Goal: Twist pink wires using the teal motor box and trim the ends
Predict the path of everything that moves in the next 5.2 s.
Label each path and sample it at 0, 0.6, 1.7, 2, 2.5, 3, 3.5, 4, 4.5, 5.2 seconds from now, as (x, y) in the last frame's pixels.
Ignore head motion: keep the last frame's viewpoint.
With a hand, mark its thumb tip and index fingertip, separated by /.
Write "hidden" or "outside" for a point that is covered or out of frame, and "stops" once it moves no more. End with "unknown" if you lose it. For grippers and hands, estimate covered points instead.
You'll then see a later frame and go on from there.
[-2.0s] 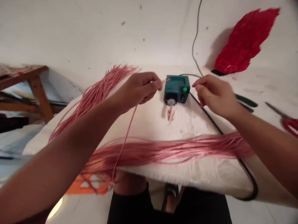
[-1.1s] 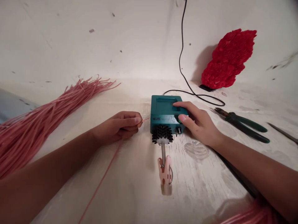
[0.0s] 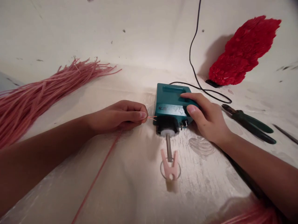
single pink wire: (103, 165) (98, 172) (105, 169) (106, 169) (109, 168) (106, 170) stops
left hand: (148, 115)/(139, 124) (150, 125)/(145, 131) (156, 118)/(150, 127) (154, 117)/(149, 127) (155, 113)/(148, 122) (153, 117)/(148, 125) (152, 118)/(149, 127) (154, 119)/(150, 127) stops

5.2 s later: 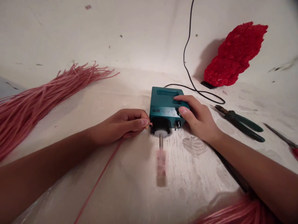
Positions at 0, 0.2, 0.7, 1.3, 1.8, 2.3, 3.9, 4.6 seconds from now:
single pink wire: (104, 169) (104, 170) (104, 171) (104, 171) (103, 173) (102, 178) (97, 195) (96, 197)

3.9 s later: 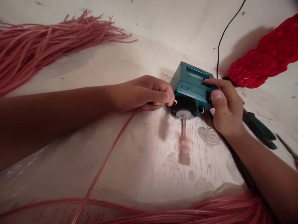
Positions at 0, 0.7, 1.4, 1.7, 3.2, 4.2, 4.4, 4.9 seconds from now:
single pink wire: (108, 157) (107, 158) (111, 145) (94, 152) hidden hidden hidden hidden
left hand: (175, 100)/(164, 109) (174, 99)/(167, 109) (175, 94)/(167, 102) (178, 92)/(167, 100) unknown

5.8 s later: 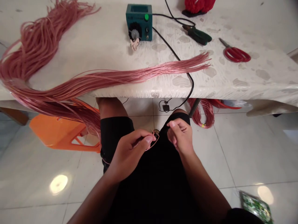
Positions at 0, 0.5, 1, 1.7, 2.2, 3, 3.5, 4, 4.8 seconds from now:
single pink wire: (155, 139) (160, 145) (154, 139) (154, 147) (156, 139) (146, 153) (149, 153) (149, 153) (148, 144)
left hand: (150, 135)/(154, 140) (157, 145)/(156, 155) (152, 138)/(153, 144) (154, 143)/(164, 138) (153, 143)/(156, 144) (148, 142)/(146, 149) (152, 147)/(149, 149) (150, 157)/(148, 165) (147, 147)/(149, 156)
right hand: (170, 123)/(168, 127) (160, 148)/(154, 140) (157, 143)/(157, 143) (156, 143)/(155, 144) (156, 139)/(154, 142) (152, 149)/(151, 152) (150, 154)/(149, 157) (151, 155)/(150, 157) (163, 140)/(163, 136)

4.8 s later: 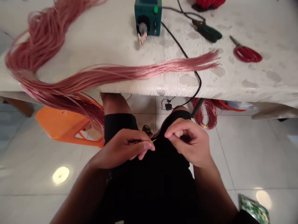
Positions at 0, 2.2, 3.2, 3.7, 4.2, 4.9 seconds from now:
single pink wire: (153, 141) (78, 18) (129, 31) (140, 46) (139, 51) (139, 48)
left hand: (152, 145)/(153, 153) outside (128, 35)/(129, 40) (142, 48)/(141, 54) (138, 51)/(137, 59) (137, 50)/(138, 58)
right hand: (169, 139)/(169, 134) (145, 38)/(136, 41) (141, 40)/(137, 40) (140, 39)/(137, 41) (140, 38)/(136, 40) (142, 40)/(136, 38)

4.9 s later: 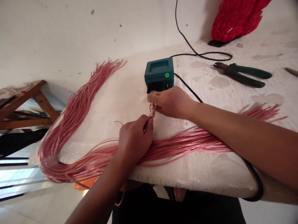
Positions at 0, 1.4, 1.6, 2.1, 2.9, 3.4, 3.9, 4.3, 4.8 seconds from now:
single pink wire: (153, 117) (149, 118) (150, 119) (152, 125) (131, 145) (132, 144) (146, 175) (136, 176) (133, 160)
left hand: (150, 121)/(152, 126) (148, 120)/(150, 128) (148, 122)/(149, 129) (148, 131)/(152, 132) (145, 160)/(153, 160) (137, 174)/(146, 169) (199, 214)/(203, 208) outside/(190, 204) (132, 156)/(135, 155)
right hand: (156, 104)/(150, 102) (172, 83)/(165, 80) (173, 83)/(166, 81) (174, 84)/(165, 79) (170, 85)/(164, 82) (132, 154)/(154, 158) (129, 156)/(137, 160) (134, 160)/(133, 160) (124, 151)/(125, 149)

